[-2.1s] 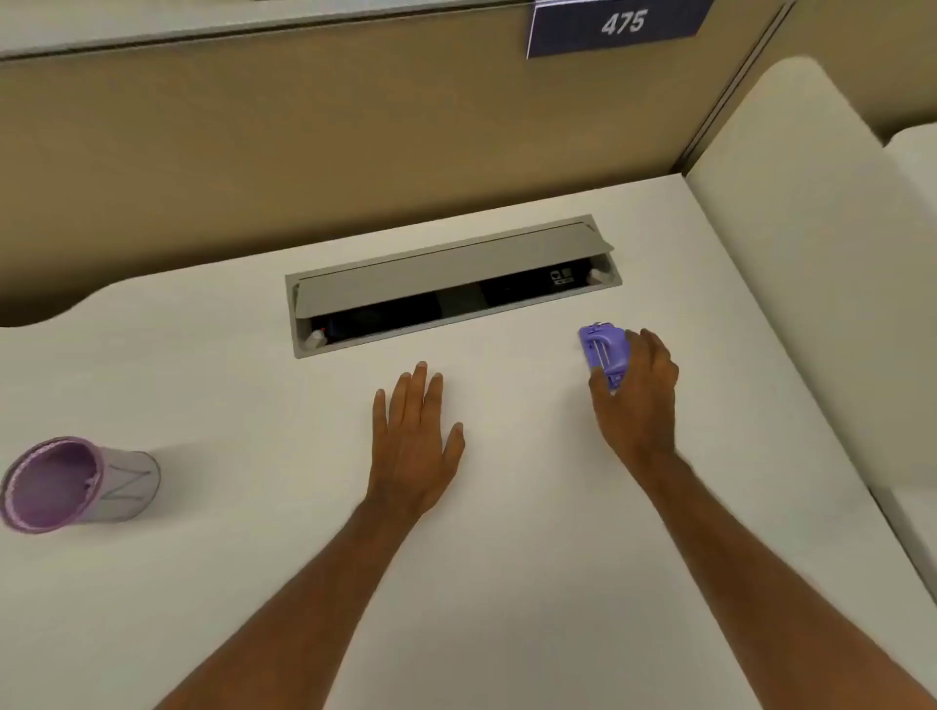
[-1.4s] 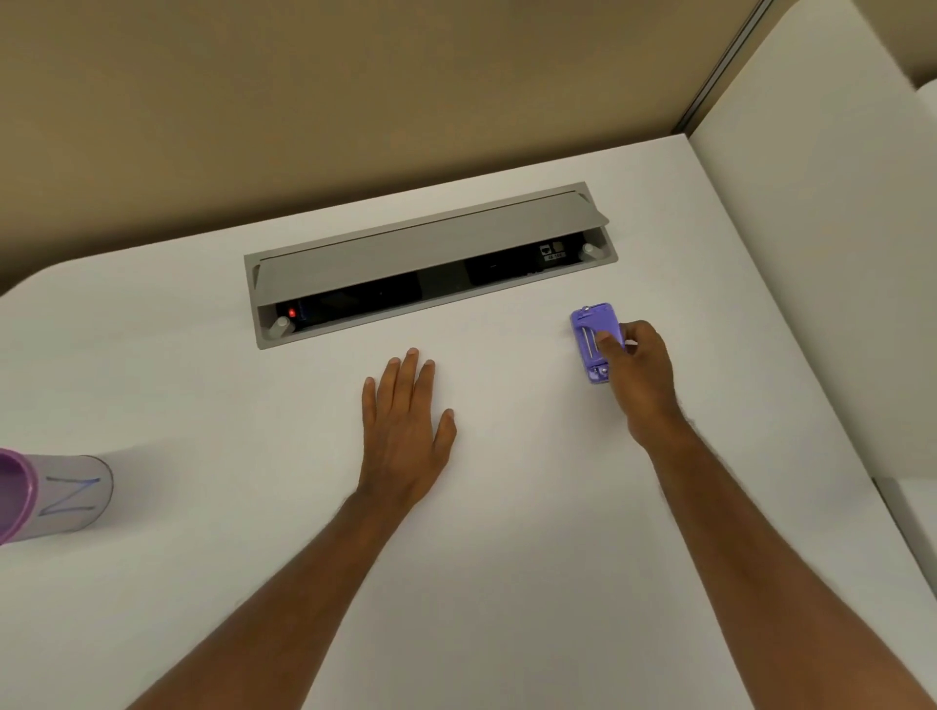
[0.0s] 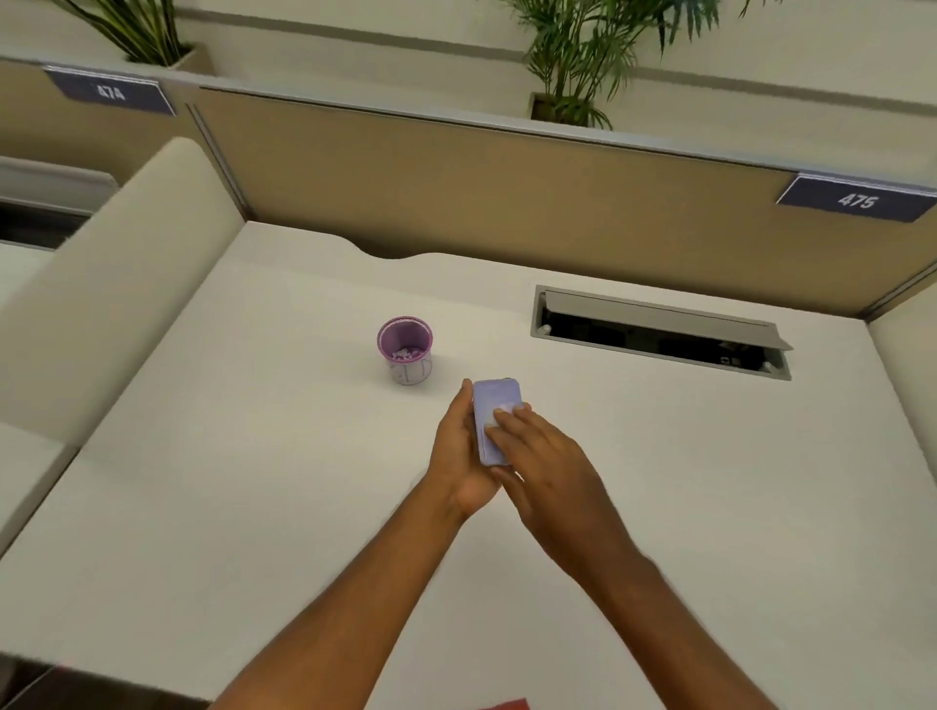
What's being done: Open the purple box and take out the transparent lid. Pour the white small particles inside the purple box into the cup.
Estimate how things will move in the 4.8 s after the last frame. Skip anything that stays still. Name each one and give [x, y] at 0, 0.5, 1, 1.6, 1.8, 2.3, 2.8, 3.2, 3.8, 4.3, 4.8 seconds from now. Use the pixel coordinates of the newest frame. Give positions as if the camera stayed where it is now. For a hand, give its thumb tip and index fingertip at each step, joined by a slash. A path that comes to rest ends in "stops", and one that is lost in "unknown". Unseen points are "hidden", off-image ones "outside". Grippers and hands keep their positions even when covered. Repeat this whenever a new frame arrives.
purple box (hole punch): [496, 420] [431, 411] [427, 411] [428, 413] [422, 415] [409, 422] [404, 425] [402, 415] [399, 365] [394, 292] [389, 296]
transparent plastic lid: [498, 417] [413, 399] [399, 387] [372, 358] [388, 346] [442, 381] [443, 406] [412, 372] [395, 360] stops
left hand: [478, 379]/[517, 401] [405, 383]/[444, 385] [393, 387]/[434, 389] [392, 367]/[431, 388] [391, 383]/[429, 385] [382, 390]/[417, 387] [375, 397]/[410, 396] [373, 381]/[413, 383] [367, 331]/[406, 339] [380, 294]/[384, 289] [377, 302]/[377, 292]
right hand: [504, 476]/[502, 428] [450, 455]/[429, 412] [435, 446]/[415, 409] [429, 398]/[429, 385] [453, 375]/[450, 350] [478, 414]/[486, 403] [480, 440]/[495, 429] [443, 414]/[434, 412] [419, 355]/[411, 351] [417, 291]/[410, 284] [408, 320]/[400, 289]

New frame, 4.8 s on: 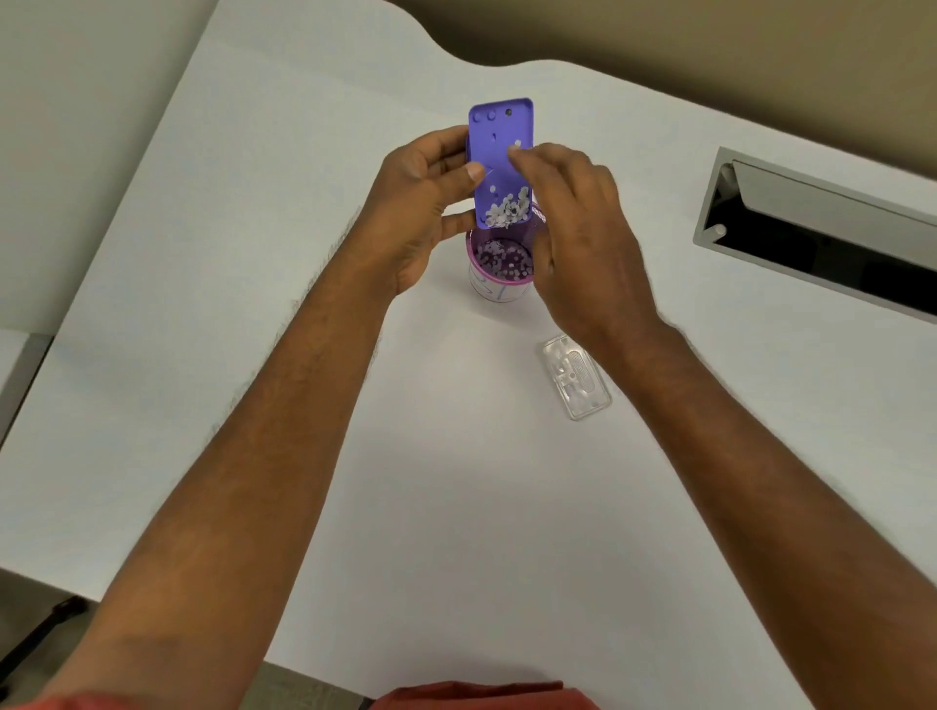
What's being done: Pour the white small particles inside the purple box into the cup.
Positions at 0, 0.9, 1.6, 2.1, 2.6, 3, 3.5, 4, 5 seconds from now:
purple box (hole punch): [502, 164] [504, 176] [512, 174] [513, 177] [524, 183] [536, 201] [546, 257] [540, 257] [517, 189]
left hand: [478, 173]/[475, 147] [482, 185]/[474, 151] [485, 192]/[474, 151] [485, 197]/[473, 152] [502, 207]/[481, 155] [515, 242]/[512, 186] [532, 279]/[536, 224] [535, 287]/[500, 201] [521, 213]/[496, 159]
right hand: [538, 222]/[528, 155] [547, 232]/[535, 164] [534, 283]/[516, 215] [543, 286]/[531, 216] [533, 289]/[521, 230] [582, 249]/[568, 221] [569, 276]/[577, 244] [570, 290]/[577, 252] [593, 291]/[588, 271]

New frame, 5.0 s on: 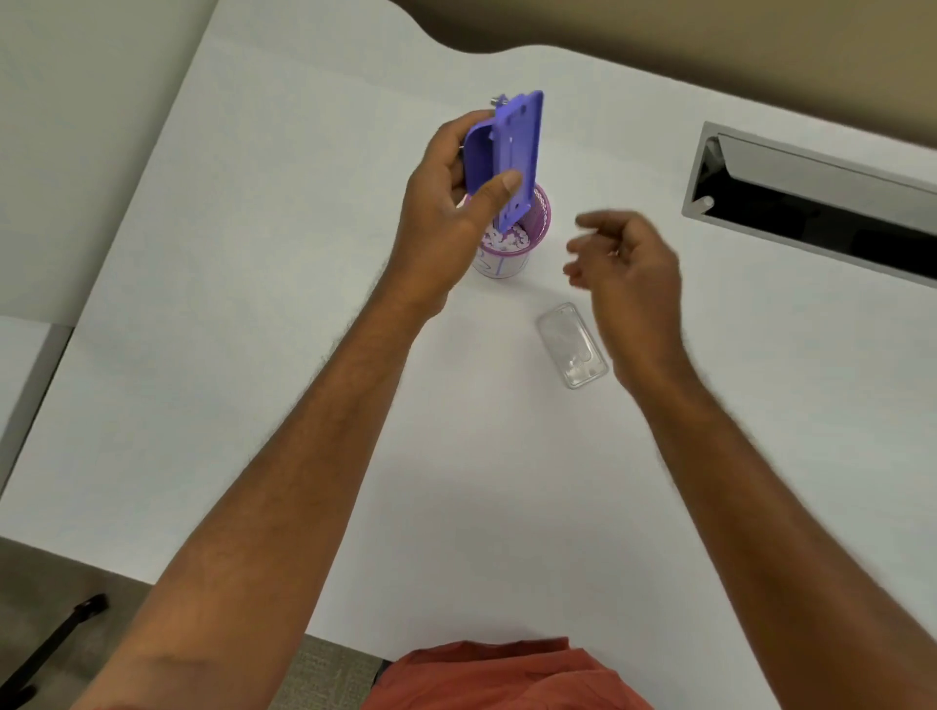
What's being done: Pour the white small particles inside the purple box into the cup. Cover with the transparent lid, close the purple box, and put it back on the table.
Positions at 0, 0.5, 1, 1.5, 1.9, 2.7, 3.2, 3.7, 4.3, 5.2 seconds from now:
purple box (hole punch): [507, 158] [503, 170] [513, 190] [573, 248] [581, 253] [653, 305] [695, 302] [748, 350] outside outside
transparent plastic lid: [571, 345] [560, 343] [610, 241] [582, 248] [585, 256] [661, 311] [708, 313] [781, 364] hidden hidden
left hand: [511, 180]/[485, 131] [495, 182]/[477, 142] [484, 180]/[496, 161] [526, 213]/[558, 203] [563, 228]/[573, 193] [635, 254]/[667, 242] [673, 254]/[685, 243] [771, 309]/[724, 286] outside outside
right hand: [583, 255]/[577, 236] [557, 368]/[567, 335] [644, 241]/[637, 210] [622, 237]/[623, 216] [644, 237]/[646, 205] [707, 234]/[696, 234] [727, 342]/[716, 362] [708, 418]/[799, 340] outside outside

